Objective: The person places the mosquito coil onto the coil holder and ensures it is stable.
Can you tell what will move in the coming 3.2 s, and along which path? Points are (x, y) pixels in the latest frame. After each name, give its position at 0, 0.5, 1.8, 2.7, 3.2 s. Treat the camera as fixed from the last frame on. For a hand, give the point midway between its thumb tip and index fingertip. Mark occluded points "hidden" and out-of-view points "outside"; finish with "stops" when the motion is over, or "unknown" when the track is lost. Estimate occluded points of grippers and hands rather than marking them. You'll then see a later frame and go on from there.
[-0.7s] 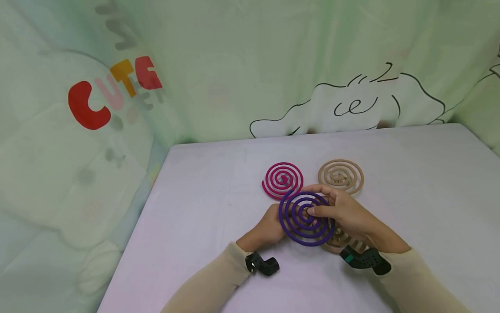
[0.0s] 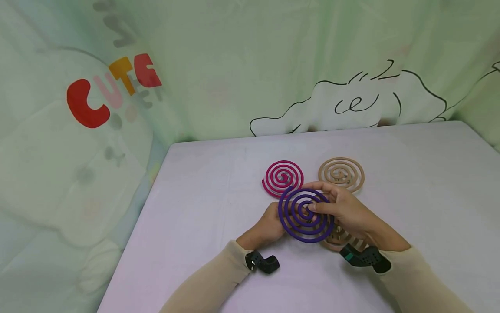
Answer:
purple mosquito coil: (306, 215) (305, 214) (302, 209) (285, 221) hidden
left hand: (314, 218) (312, 217) (308, 205) (291, 212) unknown
right hand: (316, 198) (316, 197) (316, 194) (297, 203) unknown

